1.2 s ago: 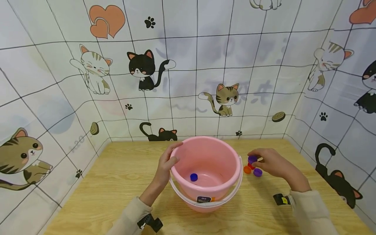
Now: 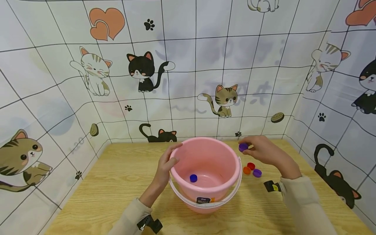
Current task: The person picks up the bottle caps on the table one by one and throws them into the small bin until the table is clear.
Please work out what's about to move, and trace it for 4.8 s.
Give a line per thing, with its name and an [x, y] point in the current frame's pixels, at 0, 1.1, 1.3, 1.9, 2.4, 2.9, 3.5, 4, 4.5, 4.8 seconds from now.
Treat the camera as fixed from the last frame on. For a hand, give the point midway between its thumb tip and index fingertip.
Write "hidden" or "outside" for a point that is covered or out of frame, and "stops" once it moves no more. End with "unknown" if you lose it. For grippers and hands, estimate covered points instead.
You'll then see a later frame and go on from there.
purple bottle cap: [243, 147] [235, 137] [232, 135] [224, 131] [217, 130] [214, 132] [210, 134] stops
right hand: [243, 149] [235, 138] [232, 136] [223, 133] [217, 133] [214, 136] stops

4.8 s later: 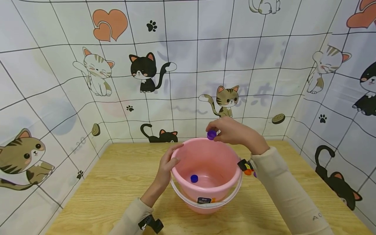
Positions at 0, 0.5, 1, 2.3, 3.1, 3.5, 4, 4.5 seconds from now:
right hand: [213, 137] [213, 137] [212, 138] [223, 138] [242, 151] [246, 159] [253, 166] [256, 167]

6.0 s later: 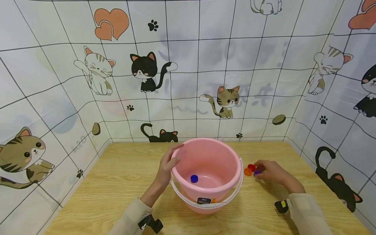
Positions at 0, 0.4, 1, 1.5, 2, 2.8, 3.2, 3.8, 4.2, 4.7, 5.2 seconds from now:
purple bottle cap: [258, 173] [258, 173] [258, 173] [260, 173] [260, 173] [261, 171] [260, 169] [258, 168] [257, 167] stops

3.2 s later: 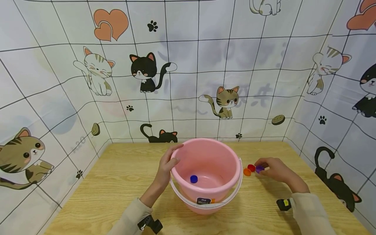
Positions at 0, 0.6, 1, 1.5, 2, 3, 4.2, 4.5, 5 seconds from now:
purple bottle cap: [260, 169] [258, 168] [256, 167] [255, 166] [254, 166] [252, 164] [245, 160] [243, 157] [240, 152]
right hand: [260, 171] [258, 170] [257, 170] [256, 168] [255, 168] [252, 166] [245, 162] [244, 159] [240, 154]

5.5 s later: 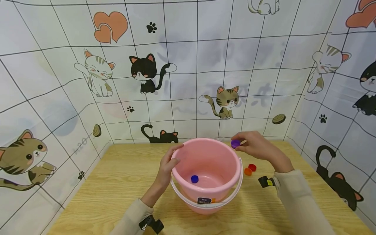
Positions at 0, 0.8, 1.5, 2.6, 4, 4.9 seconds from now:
purple bottle cap: [236, 144] [224, 132] [216, 130] [210, 131] [209, 134] [209, 135]
right hand: [236, 146] [225, 134] [217, 132] [212, 132] [210, 137] [210, 137]

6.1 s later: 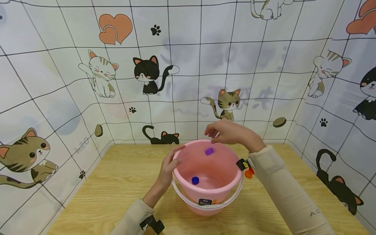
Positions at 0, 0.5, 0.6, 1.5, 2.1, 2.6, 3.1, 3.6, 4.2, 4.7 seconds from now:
right hand: [211, 140] [220, 138] [224, 138] [249, 162] [252, 167] [253, 168] [254, 171] stops

